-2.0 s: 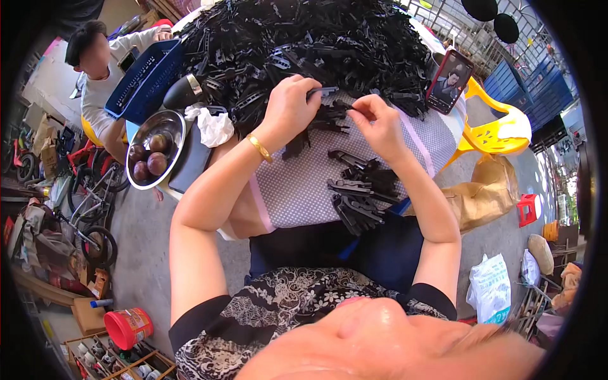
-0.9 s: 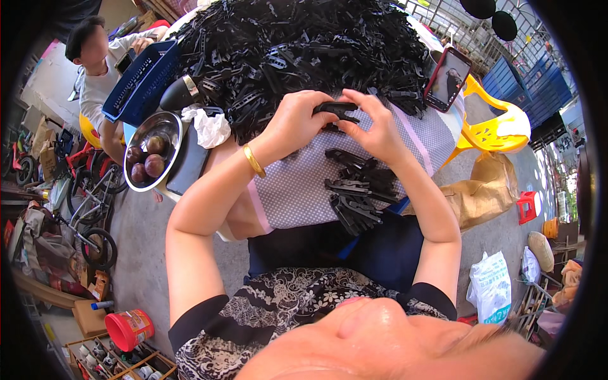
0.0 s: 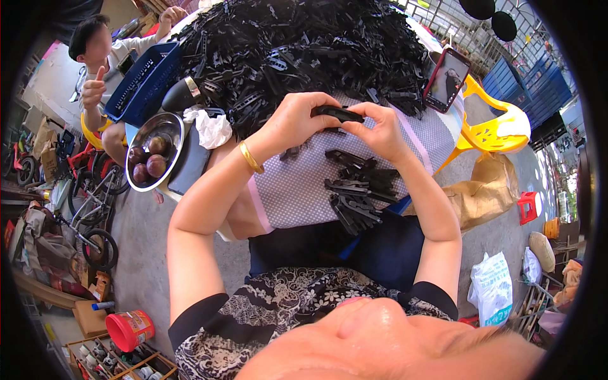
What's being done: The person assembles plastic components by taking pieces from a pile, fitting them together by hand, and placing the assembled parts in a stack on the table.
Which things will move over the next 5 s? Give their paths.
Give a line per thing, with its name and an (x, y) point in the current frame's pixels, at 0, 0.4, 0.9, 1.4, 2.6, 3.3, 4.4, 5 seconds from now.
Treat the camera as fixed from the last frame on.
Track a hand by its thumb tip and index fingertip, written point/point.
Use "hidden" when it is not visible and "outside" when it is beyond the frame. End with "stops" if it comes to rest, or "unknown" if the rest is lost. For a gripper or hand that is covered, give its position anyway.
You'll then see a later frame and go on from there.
black plastic clip: (338, 113) (343, 129) (350, 149) stops
black plastic clip: hidden hidden hidden (306, 88) (341, 107) (346, 108) (356, 157) (356, 157)
left hand: (333, 120)/(337, 106) (357, 174)/(355, 157) (312, 97)/(301, 89) (303, 93)/(302, 82) (338, 99)/(337, 103) (337, 116)/(339, 99) (310, 99)/(308, 95) (314, 85)/(311, 79)
right hand: (345, 124)/(346, 116) (347, 137)/(343, 129) (340, 140)/(341, 132) (354, 110)/(347, 102) (353, 111)/(351, 106) (348, 121)/(351, 100) (346, 127)/(346, 118) (356, 109)/(355, 84)

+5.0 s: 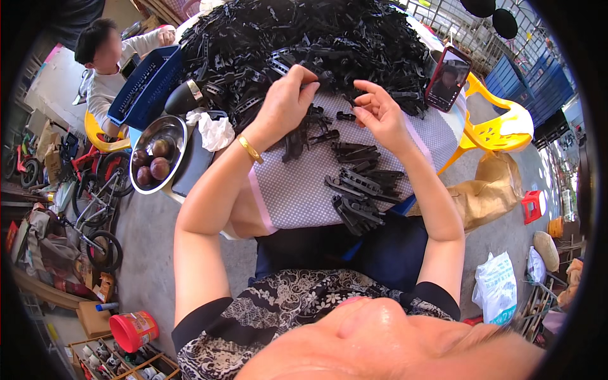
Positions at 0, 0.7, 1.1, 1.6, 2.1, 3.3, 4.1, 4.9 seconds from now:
black plastic clip: (315, 83) (340, 106) (338, 107) (345, 111) (344, 112) (343, 110) hidden hidden
left hand: (314, 86)/(311, 80) (338, 111)/(343, 98) (339, 117)/(341, 92) (337, 117)/(346, 99) (336, 121)/(342, 102) (341, 118)/(343, 105) (286, 108)/(284, 103) (309, 92)/(308, 81)
right hand: (357, 110)/(355, 84) (360, 104)/(358, 102) (352, 113)/(354, 108) (349, 124)/(351, 105) (349, 124)/(354, 108) (351, 120)/(357, 107) (350, 118)/(346, 110) (351, 117)/(345, 104)

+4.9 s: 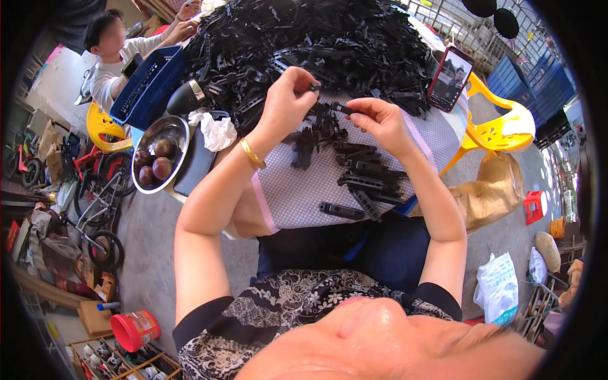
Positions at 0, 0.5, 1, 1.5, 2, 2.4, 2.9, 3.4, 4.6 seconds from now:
black plastic clip: (313, 87) (335, 102) (344, 108) (342, 110) hidden hidden hidden hidden hidden
black plastic clip: hidden hidden hidden hidden hidden (318, 119) (329, 100) (345, 110) (342, 119)
left hand: (311, 92)/(310, 81) (339, 105)/(337, 89) (337, 115)/(342, 98) (340, 124)/(343, 101) (303, 139)/(304, 119) (304, 127)/(309, 113) (316, 103)/(319, 93) (336, 111)/(339, 102) (332, 125)/(334, 102)
right hand: (354, 117)/(347, 105) (352, 116)/(348, 102) (348, 123)/(349, 103) (347, 125)/(349, 111) (351, 145)/(347, 153) (342, 140)/(341, 129) (360, 112)/(359, 95) (355, 115)/(354, 103) (349, 131)/(349, 119)

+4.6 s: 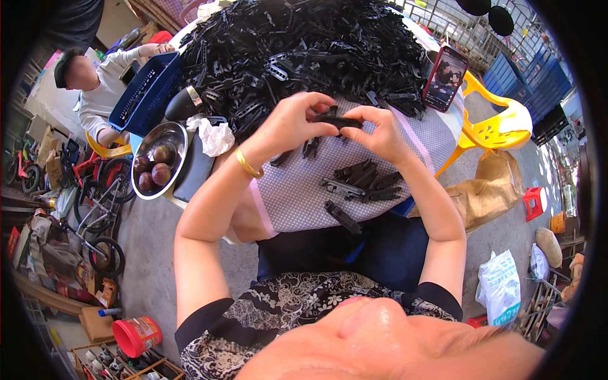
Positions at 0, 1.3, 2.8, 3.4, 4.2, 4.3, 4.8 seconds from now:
black plastic clip: (337, 122) (339, 160) stops
black plastic clip: hidden (335, 122) (339, 121) (328, 171) stops
black plastic clip: hidden hidden hidden (319, 116) (336, 107) (338, 107) (342, 114)
left hand: (328, 128)/(329, 105) (333, 109)/(334, 115) (337, 135)/(342, 117) (316, 110)/(312, 110) (333, 112)/(330, 99) (332, 112)/(329, 98) (336, 119)/(333, 105)
right hand: (345, 133)/(345, 122) (350, 120)/(347, 114) (358, 113)/(352, 103) (347, 120)/(341, 112) (349, 118)/(353, 100) (350, 115)/(358, 91) (347, 129)/(350, 113)

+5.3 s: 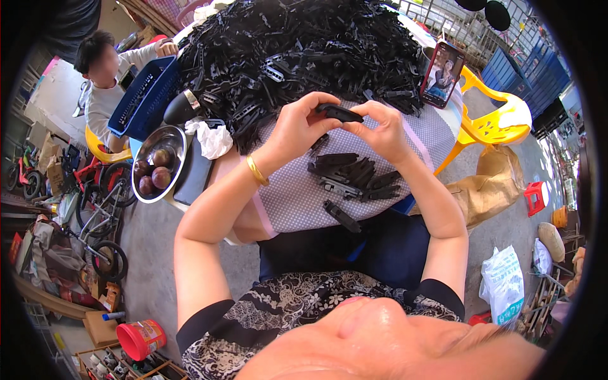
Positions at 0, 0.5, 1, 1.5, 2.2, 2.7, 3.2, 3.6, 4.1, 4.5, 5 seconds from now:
black plastic clip: (339, 113) (339, 136) hidden hidden hidden hidden hidden hidden hidden hidden hidden
black plastic clip: hidden hidden hidden (291, 102) (332, 111) (337, 110) (340, 120) (333, 120) hidden hidden hidden
left hand: (334, 120)/(334, 103) (337, 129)/(338, 123) (295, 123)/(290, 113) (286, 108)/(284, 102) (334, 115)/(333, 104) (332, 122)/(337, 101) (334, 129)/(341, 110) (331, 129)/(335, 112) (271, 125)/(257, 93) (274, 120)/(270, 97) (312, 112)/(315, 91)
right hand: (345, 126)/(350, 114) (356, 110)/(343, 120) (337, 155)/(327, 143) (344, 128)/(339, 118) (345, 120)/(346, 112) (342, 120)/(352, 98) (343, 132)/(346, 116) (342, 134)/(344, 116) (331, 133)/(319, 116) (341, 128)/(340, 120) (343, 116)/(342, 111)

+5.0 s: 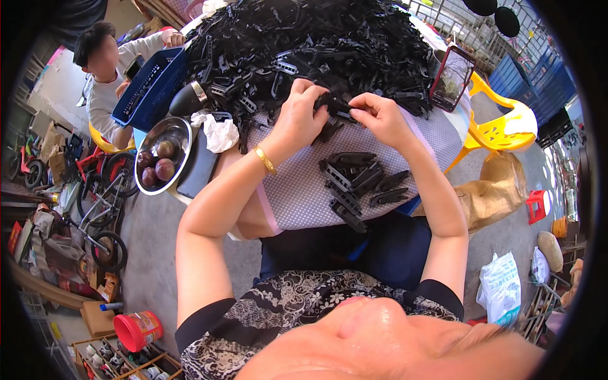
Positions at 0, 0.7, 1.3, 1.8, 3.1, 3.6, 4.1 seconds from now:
black plastic clip: (328, 101) (326, 118) (332, 107) (346, 111) hidden hidden hidden
left hand: (321, 109)/(324, 88) (328, 95)/(332, 100) (338, 115)/(334, 99) (336, 123)/(342, 101) (337, 112)/(343, 98) (346, 119)/(338, 90) (342, 112)/(339, 96)
right hand: (352, 114)/(351, 109) (343, 127)/(337, 120) (353, 114)/(349, 105) (347, 116)/(351, 93) (349, 141)/(342, 129) (350, 115)/(351, 106) (349, 120)/(353, 109)

